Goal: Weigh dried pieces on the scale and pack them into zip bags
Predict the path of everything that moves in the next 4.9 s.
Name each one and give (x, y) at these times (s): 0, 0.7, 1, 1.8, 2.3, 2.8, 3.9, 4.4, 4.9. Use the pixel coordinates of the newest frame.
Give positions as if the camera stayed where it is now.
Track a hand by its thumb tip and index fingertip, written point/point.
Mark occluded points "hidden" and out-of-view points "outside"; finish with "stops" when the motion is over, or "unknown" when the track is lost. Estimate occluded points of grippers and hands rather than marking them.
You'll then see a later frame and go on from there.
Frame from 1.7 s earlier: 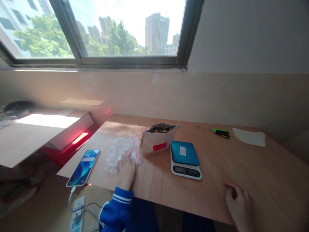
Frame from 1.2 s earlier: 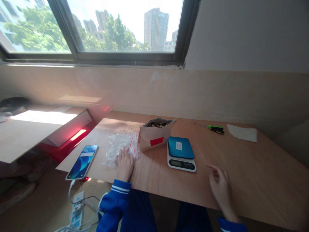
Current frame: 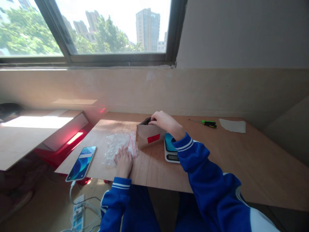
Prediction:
blue and white digital scale: (172, 150) (172, 150) (172, 150) (172, 150) (172, 150) (172, 150) (177, 149) (182, 148) (181, 148)
curled tan dried piece: hidden (165, 108) (196, 128) (207, 156) (191, 140) (183, 138) stops
right hand: (149, 123)/(151, 125) (169, 106)/(169, 106) (201, 129)/(200, 128) (207, 155)/(207, 156) (190, 140)/(187, 140) (179, 137)/(175, 136) (167, 145)/(181, 132) (172, 145)/(182, 130) (172, 144)/(182, 129)

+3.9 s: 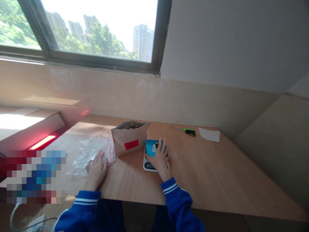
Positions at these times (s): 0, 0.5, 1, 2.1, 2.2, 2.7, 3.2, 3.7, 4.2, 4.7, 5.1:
long dark dried piece: hidden hidden hidden hidden hidden hidden (126, 118) (160, 137) (173, 140) (181, 150) (180, 150)
right hand: (147, 153)/(161, 139) (152, 153)/(163, 137) (152, 151)/(163, 136) (131, 130)/(126, 131) (131, 133)/(129, 132) (135, 136)/(129, 135) (134, 119)/(129, 117) (162, 138)/(161, 137) (174, 143)/(174, 142) (181, 153)/(181, 152) (181, 153)/(181, 153)

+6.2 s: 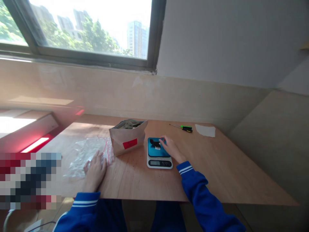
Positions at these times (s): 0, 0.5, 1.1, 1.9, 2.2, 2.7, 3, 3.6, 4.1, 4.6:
kraft paper pouch with red label: (128, 137) (128, 137) (128, 137) (128, 137) (128, 137) (128, 137) (128, 137) (135, 146) (132, 135) (132, 136)
tan and dark dried piece: hidden hidden hidden hidden (129, 121) (169, 139) (154, 153) (155, 154) (158, 147) hidden
left hand: (103, 159)/(103, 153) (104, 160)/(104, 153) (104, 160)/(104, 153) (105, 160)/(105, 153) (105, 160)/(105, 153) (104, 160)/(104, 153) (107, 160)/(106, 150) (121, 155)/(119, 144) (119, 140)/(119, 139) (120, 142)/(121, 139)
right hand: (160, 140)/(160, 140) (165, 128)/(163, 129) (132, 125)/(126, 129) (130, 132)/(128, 130) (130, 126)/(126, 125) (166, 138)/(170, 134) (152, 154)/(153, 149) (153, 155)/(154, 150) (159, 146)/(160, 143) (149, 137)/(141, 136)

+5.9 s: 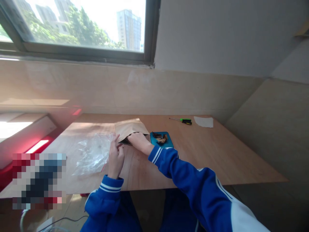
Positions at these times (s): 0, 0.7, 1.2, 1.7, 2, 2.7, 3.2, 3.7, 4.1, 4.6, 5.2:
kraft paper pouch with red label: (131, 130) (131, 131) (132, 132) (132, 133) (132, 133) (133, 134) (133, 133) (130, 134) (128, 136) stops
broad tan dried piece: hidden hidden hidden hidden hidden (132, 145) (133, 144) (152, 145) (157, 145) (155, 144) (155, 144)
left hand: (121, 146)/(119, 134) (120, 141)/(123, 137) (122, 143)/(124, 139) (123, 145)/(125, 141) (123, 145)/(125, 140) (123, 145)/(125, 140) (127, 144)/(129, 139) (115, 142)/(116, 138) (113, 146)/(113, 141) (112, 148)/(113, 145) (106, 154)/(104, 148)
right hand: (131, 139)/(130, 140) (133, 139)/(130, 136) (135, 141)/(133, 137) (134, 141)/(132, 138) (133, 143)/(131, 140) (133, 147)/(132, 145) (135, 147)/(130, 140) (150, 148)/(149, 144) (156, 144)/(154, 142) (170, 135)/(168, 133) (187, 146)/(179, 143)

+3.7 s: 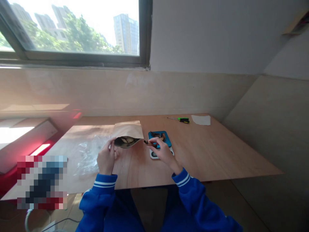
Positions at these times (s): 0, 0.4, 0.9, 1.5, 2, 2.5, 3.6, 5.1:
tan and dark dried piece: (159, 139) (159, 139) (159, 139) (159, 139) (159, 139) (157, 138) (179, 146) (184, 151)
left hand: (114, 143)/(115, 139) (112, 146)/(112, 142) (112, 148)/(112, 145) (105, 154)/(104, 148) (104, 162)/(99, 157) stops
right hand: (147, 147)/(146, 143) (154, 143)/(152, 141) (168, 134)/(166, 132) (184, 144)/(177, 142) (184, 152)/(181, 152) (162, 138)/(159, 135) (179, 151)/(180, 147) (184, 157)/(185, 155)

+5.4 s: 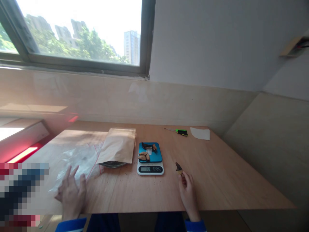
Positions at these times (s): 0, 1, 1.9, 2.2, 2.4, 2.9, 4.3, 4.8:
kraft paper pouch with red label: (118, 148) (126, 152) (127, 155) (125, 155) stops
tan and dark dried piece: (179, 169) (140, 169) hidden hidden hidden hidden hidden hidden
left hand: (83, 174)/(79, 165) (115, 150)/(118, 147) (118, 156)/(120, 152) (120, 159)/(122, 154) (122, 160)/(124, 156) (121, 161)/(122, 156) (124, 166)/(126, 160) (121, 165)/(124, 159)
right hand: (179, 175)/(179, 172) (143, 179)/(138, 169) (132, 164)/(127, 160) (132, 164)/(127, 166) (132, 163)/(125, 160) (132, 171)/(122, 165) (137, 171)/(130, 159) unknown

